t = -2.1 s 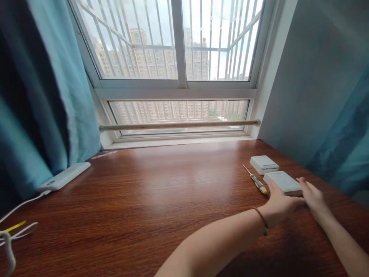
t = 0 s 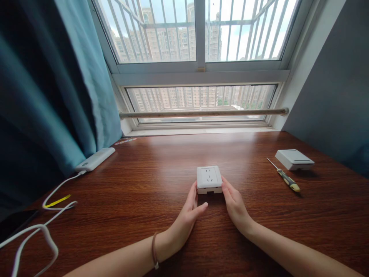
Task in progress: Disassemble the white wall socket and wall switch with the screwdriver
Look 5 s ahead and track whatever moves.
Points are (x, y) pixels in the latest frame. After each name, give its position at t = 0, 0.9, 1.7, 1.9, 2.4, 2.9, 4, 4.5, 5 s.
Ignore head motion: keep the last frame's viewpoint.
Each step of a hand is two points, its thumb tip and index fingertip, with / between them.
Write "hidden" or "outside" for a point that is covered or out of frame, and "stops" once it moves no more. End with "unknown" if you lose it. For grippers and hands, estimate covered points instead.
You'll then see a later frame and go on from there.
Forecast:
white wall socket: (209, 178) (208, 179) (208, 179) (208, 179) (208, 179) (208, 179) (213, 185) (216, 187) (216, 188)
white socket cover frame: (209, 176) (208, 177) (219, 176) (213, 192) (204, 205) (238, 155) (245, 163) stops
yellow and gray screwdriver: (287, 178) (287, 178) (287, 178) (287, 178) (287, 178) (287, 178) (287, 178) (287, 178) (276, 173)
left hand: (207, 203)/(203, 179) (207, 196)/(204, 171) (210, 215)/(208, 186) (207, 213)/(208, 192) (198, 209)/(206, 212) (211, 224)/(215, 217) (209, 199)/(207, 173) (211, 202)/(209, 174) (210, 200)/(210, 176)
right hand: (222, 183)/(217, 172) (220, 184)/(216, 173) (229, 189)/(234, 171) (223, 206)/(222, 194) (216, 236)/(207, 228) (248, 164)/(252, 157) (254, 166)/(255, 166) (254, 165)/(257, 164) unknown

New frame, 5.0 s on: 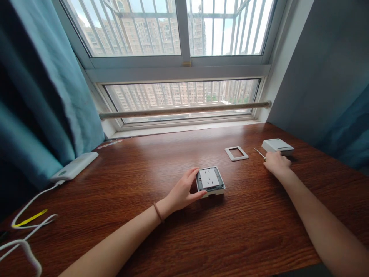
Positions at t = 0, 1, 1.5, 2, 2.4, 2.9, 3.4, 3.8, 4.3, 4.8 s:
yellow and gray screwdriver: (265, 163) (203, 139) (204, 149) (194, 151) (184, 150) (180, 150) (173, 150) hidden (168, 151) (169, 152)

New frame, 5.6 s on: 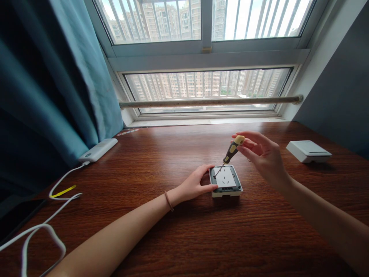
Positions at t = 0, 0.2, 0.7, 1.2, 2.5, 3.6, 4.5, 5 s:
yellow and gray screwdriver: (231, 152) (232, 153) (233, 153) (233, 153) (232, 154) (234, 153) (235, 161) (212, 227)
left hand: (218, 188)/(218, 167) (218, 188)/(218, 167) (218, 188)/(219, 167) (218, 188)/(219, 167) (218, 188)/(219, 167) (218, 188)/(218, 167) (217, 187)/(218, 167) (221, 189)/(230, 178)
right hand: (238, 148)/(237, 136) (241, 147)/(236, 137) (241, 146)/(235, 135) (242, 146)/(237, 132) (235, 151)/(239, 138) (234, 154)/(234, 134) (235, 158)/(226, 138) (216, 197)/(218, 210)

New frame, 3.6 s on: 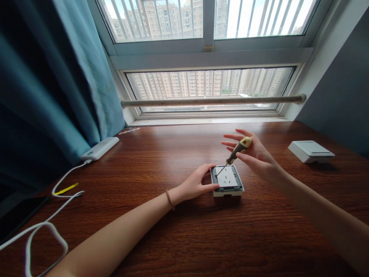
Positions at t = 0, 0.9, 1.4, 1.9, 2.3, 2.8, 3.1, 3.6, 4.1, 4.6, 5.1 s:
white wall socket: (227, 179) (227, 179) (225, 175) (228, 172) (226, 182) stops
yellow and gray screwdriver: (236, 152) (238, 160) (213, 226) (197, 215) (191, 159) (194, 148) (198, 151) (199, 152) (214, 148) (200, 151) (207, 152)
left hand: (219, 187)/(219, 166) (219, 186)/(219, 166) (223, 189)/(232, 177) (219, 199)/(222, 181) (209, 163)/(217, 166) (200, 155)/(200, 148) (204, 160)/(205, 155) (207, 161)/(207, 157) (222, 160)/(221, 145) (218, 157)/(214, 157) (215, 167)/(218, 159)
right hand: (237, 153)/(237, 133) (238, 158)/(229, 137) (218, 196)/(219, 209) (222, 190)/(216, 198) (217, 177)/(212, 171) (225, 185)/(216, 155) (237, 190)/(220, 157) (237, 193)/(219, 159) (237, 198)/(227, 160) (236, 198)/(227, 162) (236, 198)/(226, 163)

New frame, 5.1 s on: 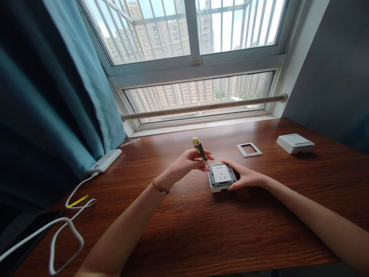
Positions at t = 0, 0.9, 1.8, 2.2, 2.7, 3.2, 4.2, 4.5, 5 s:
left hand: (209, 163)/(212, 157) (211, 160)/(209, 155) (211, 162)/(207, 153) (209, 159)/(210, 152) (210, 157)/(207, 149) (211, 162)/(207, 154) (211, 163)/(211, 153) (211, 163)/(207, 157) (210, 162)/(210, 157)

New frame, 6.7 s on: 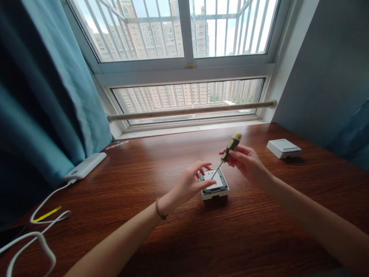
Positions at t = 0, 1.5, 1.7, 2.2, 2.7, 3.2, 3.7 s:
left hand: (215, 183)/(213, 166) (212, 199)/(211, 169) stops
right hand: (229, 152)/(225, 153) (220, 159)/(226, 149) (225, 157)/(225, 146) (225, 156)/(227, 150) (227, 158)/(226, 151) (228, 151)/(224, 139) (224, 154)/(232, 145)

